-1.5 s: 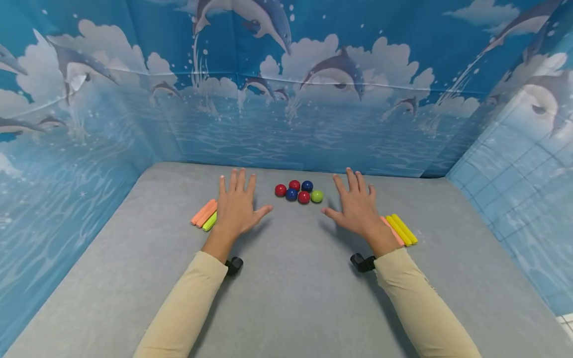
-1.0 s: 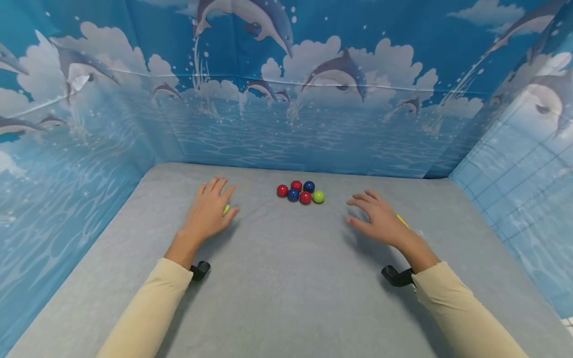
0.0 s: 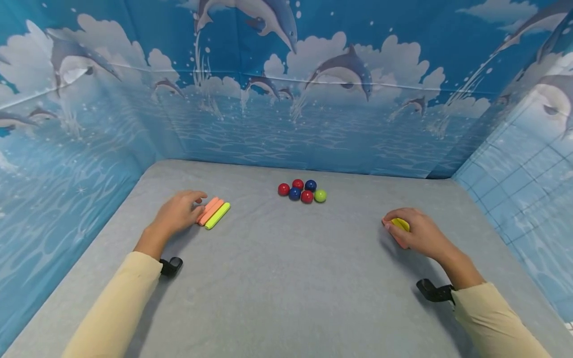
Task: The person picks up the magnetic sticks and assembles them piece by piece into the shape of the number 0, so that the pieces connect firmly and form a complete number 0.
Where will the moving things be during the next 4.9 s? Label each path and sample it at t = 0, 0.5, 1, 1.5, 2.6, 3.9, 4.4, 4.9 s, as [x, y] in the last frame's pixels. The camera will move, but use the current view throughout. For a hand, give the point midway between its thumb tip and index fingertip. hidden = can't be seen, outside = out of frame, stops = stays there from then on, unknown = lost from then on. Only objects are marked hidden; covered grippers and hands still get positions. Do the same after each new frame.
salmon pink magnetic stick: [208, 208] [207, 207] [203, 206] [219, 198] [297, 212] [306, 209] stops
lime green magnetic ball: [321, 196] [321, 196] [321, 196] [321, 196] [321, 196] [320, 196] [332, 198] [336, 204]
left hand: [214, 203] [218, 203] [213, 203] [229, 199] [308, 210] [311, 207] stops
right hand: [393, 224] [393, 225] [395, 228] [391, 228] [369, 222] [328, 191] [338, 196] [343, 204]

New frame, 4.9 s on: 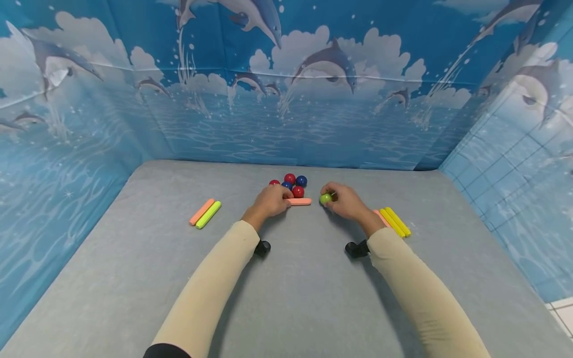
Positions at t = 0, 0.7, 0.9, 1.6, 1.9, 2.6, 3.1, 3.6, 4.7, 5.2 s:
left hand: [301, 201] [296, 200] [296, 200] [300, 201] [300, 201] [286, 195] [254, 189] [260, 190] [285, 184] [282, 187]

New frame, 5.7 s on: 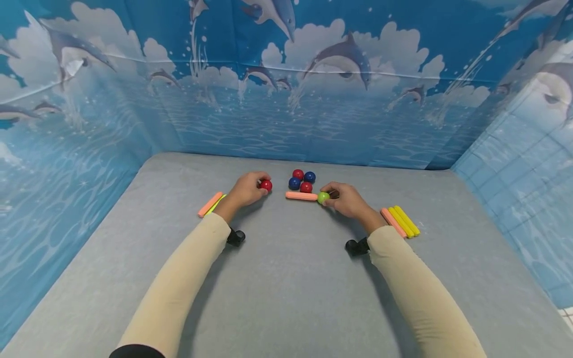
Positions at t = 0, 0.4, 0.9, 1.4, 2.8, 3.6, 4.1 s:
red magnetic ball: [266, 185] [265, 188] [272, 192] stops
left hand: [278, 185] [277, 189] [283, 192] [284, 191] [285, 189] [232, 191] [226, 201]

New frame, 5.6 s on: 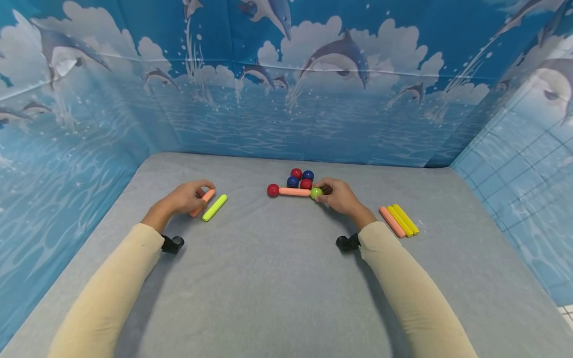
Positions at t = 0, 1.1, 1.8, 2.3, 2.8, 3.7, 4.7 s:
salmon pink magnetic stick: [202, 202] [262, 209] [267, 206] [269, 207] [269, 209] stops
left hand: [219, 196] [275, 200] [279, 196] [280, 197] [281, 200] [274, 190] [282, 189]

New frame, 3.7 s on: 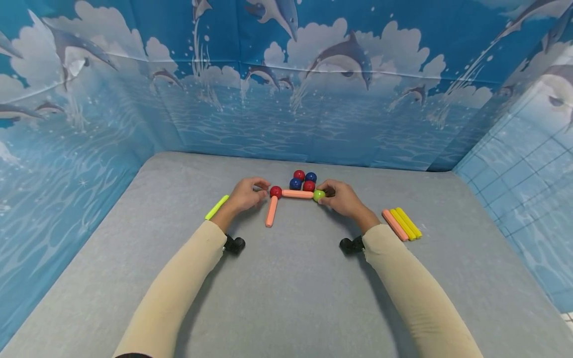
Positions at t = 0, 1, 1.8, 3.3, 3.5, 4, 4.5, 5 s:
red magnetic ball: [309, 186] [309, 186] [309, 186] [309, 186] [311, 186] [313, 207] [297, 232] [287, 237]
right hand: [327, 196] [327, 197] [327, 198] [320, 188] [322, 187] [318, 205] [303, 233] [295, 237]

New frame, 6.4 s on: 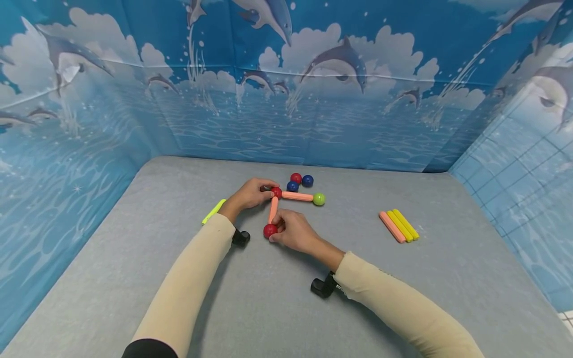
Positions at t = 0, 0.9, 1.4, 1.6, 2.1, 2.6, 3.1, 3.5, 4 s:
left hand: [285, 190] [285, 189] [267, 193] [250, 193] [231, 196] [240, 204] [227, 205] [228, 205] [231, 212]
right hand: [280, 233] [281, 231] [314, 221] [323, 221] [331, 219] [327, 214] [303, 200] [289, 193] [282, 195]

